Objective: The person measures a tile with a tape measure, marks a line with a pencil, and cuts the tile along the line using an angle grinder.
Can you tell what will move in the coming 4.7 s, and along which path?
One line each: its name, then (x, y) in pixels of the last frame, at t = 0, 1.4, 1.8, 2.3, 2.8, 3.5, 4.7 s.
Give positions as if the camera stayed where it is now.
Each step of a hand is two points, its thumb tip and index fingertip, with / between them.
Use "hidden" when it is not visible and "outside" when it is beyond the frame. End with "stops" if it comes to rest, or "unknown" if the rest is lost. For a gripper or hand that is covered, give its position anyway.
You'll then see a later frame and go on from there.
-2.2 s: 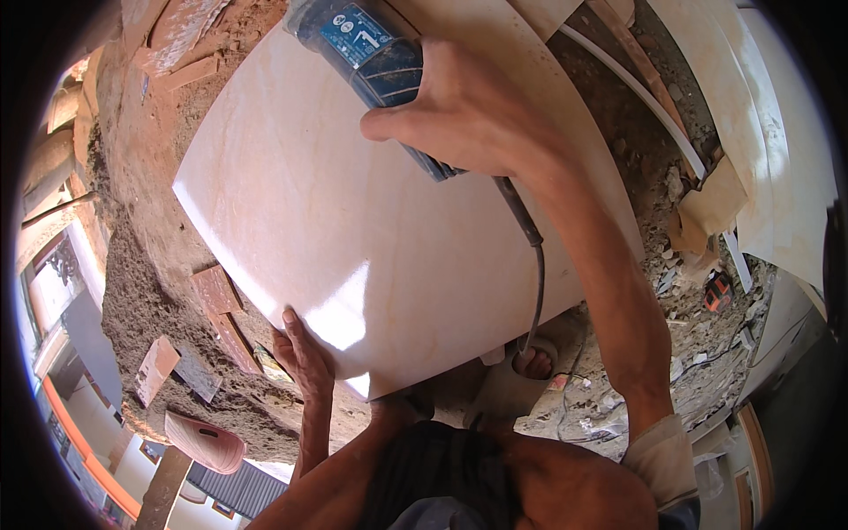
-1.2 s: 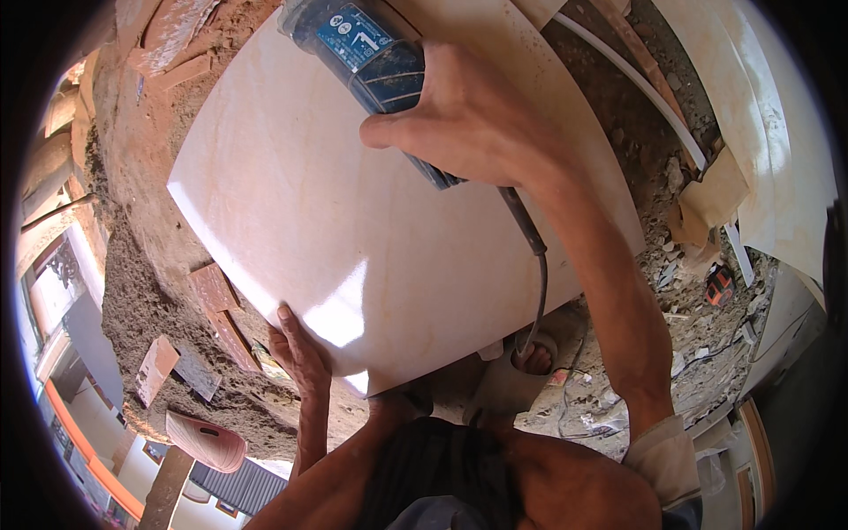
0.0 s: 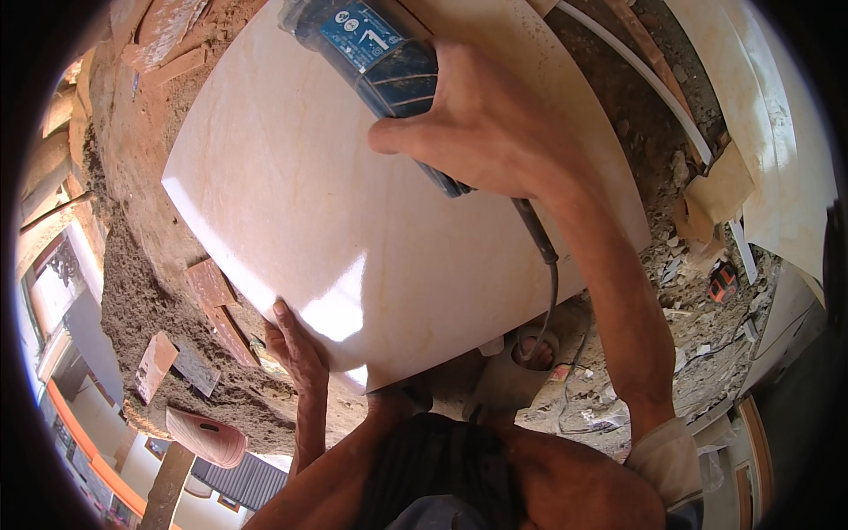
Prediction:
blue angle grinder: (368, 49) (386, 71) (392, 75) (399, 83) (407, 90) (417, 102) (434, 123)
right hand: (399, 139)/(452, 151) (418, 170)/(452, 144) (425, 175)/(459, 155) (429, 185)/(459, 151) (438, 195)/(463, 158) (446, 203)/(470, 158) (462, 219)/(481, 167)

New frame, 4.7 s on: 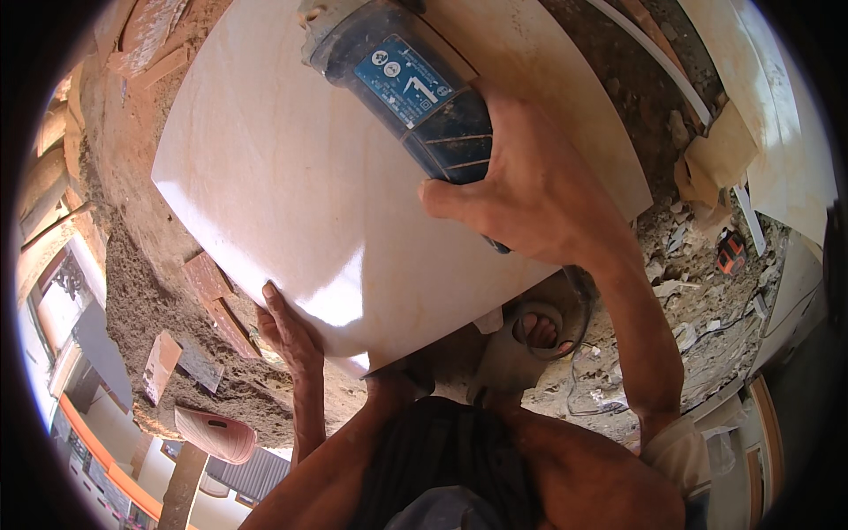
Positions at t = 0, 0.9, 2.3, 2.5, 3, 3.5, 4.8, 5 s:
blue angle grinder: (405, 86) (421, 105) (453, 138) (456, 141) (462, 149) (472, 163) (498, 194) (494, 190)
right hand: (441, 182)/(461, 129) (455, 200)/(474, 145) (484, 239)/(505, 179) (488, 243)/(507, 181) (491, 248)/(511, 188) (503, 261)/(520, 203) (522, 287)/(538, 227) (521, 285)/(536, 223)

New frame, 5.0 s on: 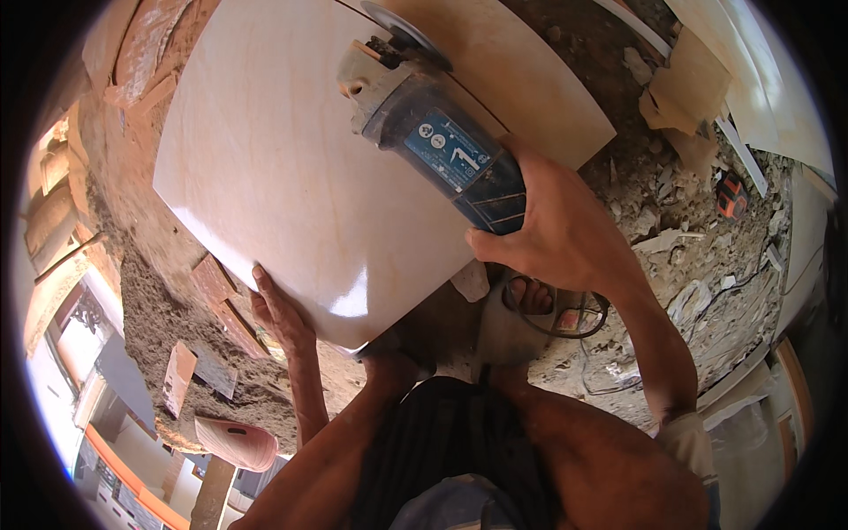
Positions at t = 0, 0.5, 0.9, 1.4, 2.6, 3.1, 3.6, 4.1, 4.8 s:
blue angle grinder: (441, 143) (458, 157) (459, 159) (466, 166) (486, 186) (494, 190) (501, 199) (509, 209) (520, 224)
right hand: (482, 231)/(494, 171) (493, 246)/(506, 184) (494, 247)/(505, 186) (504, 258)/(514, 194) (520, 276)/(528, 209) (525, 278)/(534, 212) (531, 284)/(543, 216) (542, 295)/(552, 222) (548, 309)/(563, 227)

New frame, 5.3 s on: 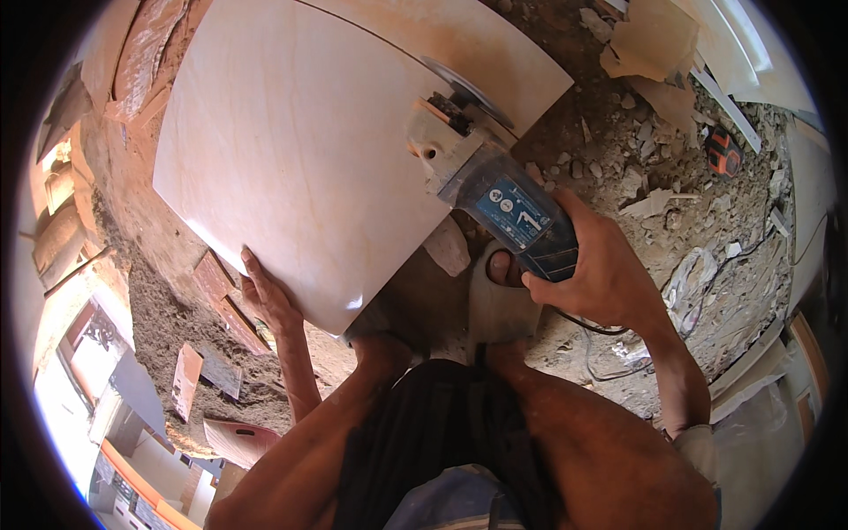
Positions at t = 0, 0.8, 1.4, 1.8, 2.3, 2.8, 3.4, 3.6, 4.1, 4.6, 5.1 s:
blue angle grinder: (497, 193) (507, 202) (524, 219) (508, 199) (530, 225) (538, 230) (510, 202) (507, 200) (513, 206) (519, 211) (534, 227)
right hand: (531, 279)/(538, 208) (537, 281)/(545, 217) (551, 294)/(557, 229) (540, 281)/(548, 218) (557, 300)/(563, 238) (558, 303)/(567, 246) (540, 283)/(551, 222) (539, 281)/(551, 221) (544, 282)/(550, 220) (546, 288)/(555, 227) (547, 303)/(558, 242)

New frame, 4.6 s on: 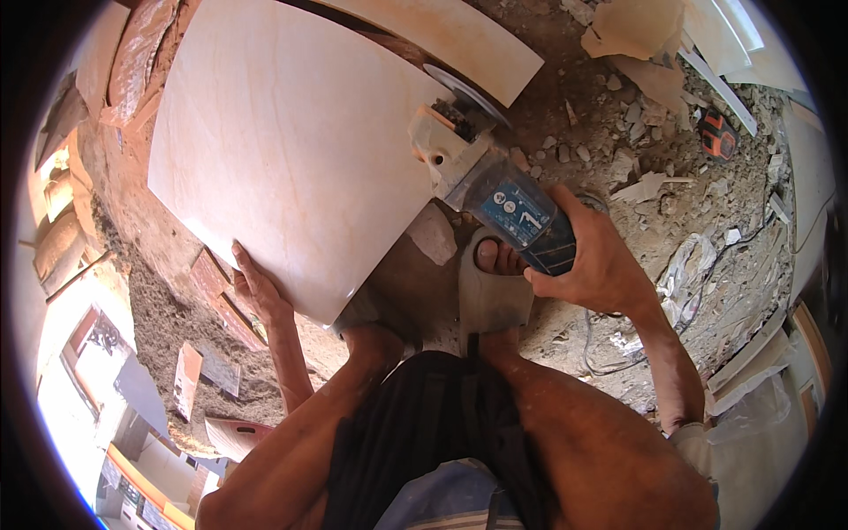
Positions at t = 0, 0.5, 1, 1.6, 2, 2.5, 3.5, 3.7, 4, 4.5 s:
blue angle grinder: (498, 195) (514, 212) (343, 177) (365, 109) outside outside outside outside stops
narrow beige tile offcut: (432, 21) (432, 21) (432, 21) (432, 21) (432, 21) (432, 21) (432, 21) (432, 21) outside outside
left hand: (235, 247)/(251, 238) (237, 248)/(253, 240) (332, 266)/(358, 189) (314, 214)/(327, 175) (242, 261)/(258, 249) (253, 253)/(281, 235) (248, 250)/(276, 232) (247, 247)/(280, 229) (244, 248)/(275, 231) (246, 246)/(270, 227)
right hand: (531, 274)/(540, 212) (533, 290)/(544, 227) (405, 280)/(420, 198) (409, 212)/(450, 131) (542, 36)/(587, 1) (561, 42)/(594, 6) (557, 68)/(594, 61) (544, 86)/(556, 87) (515, 80)/(541, 56) (441, 52)/(448, 18)

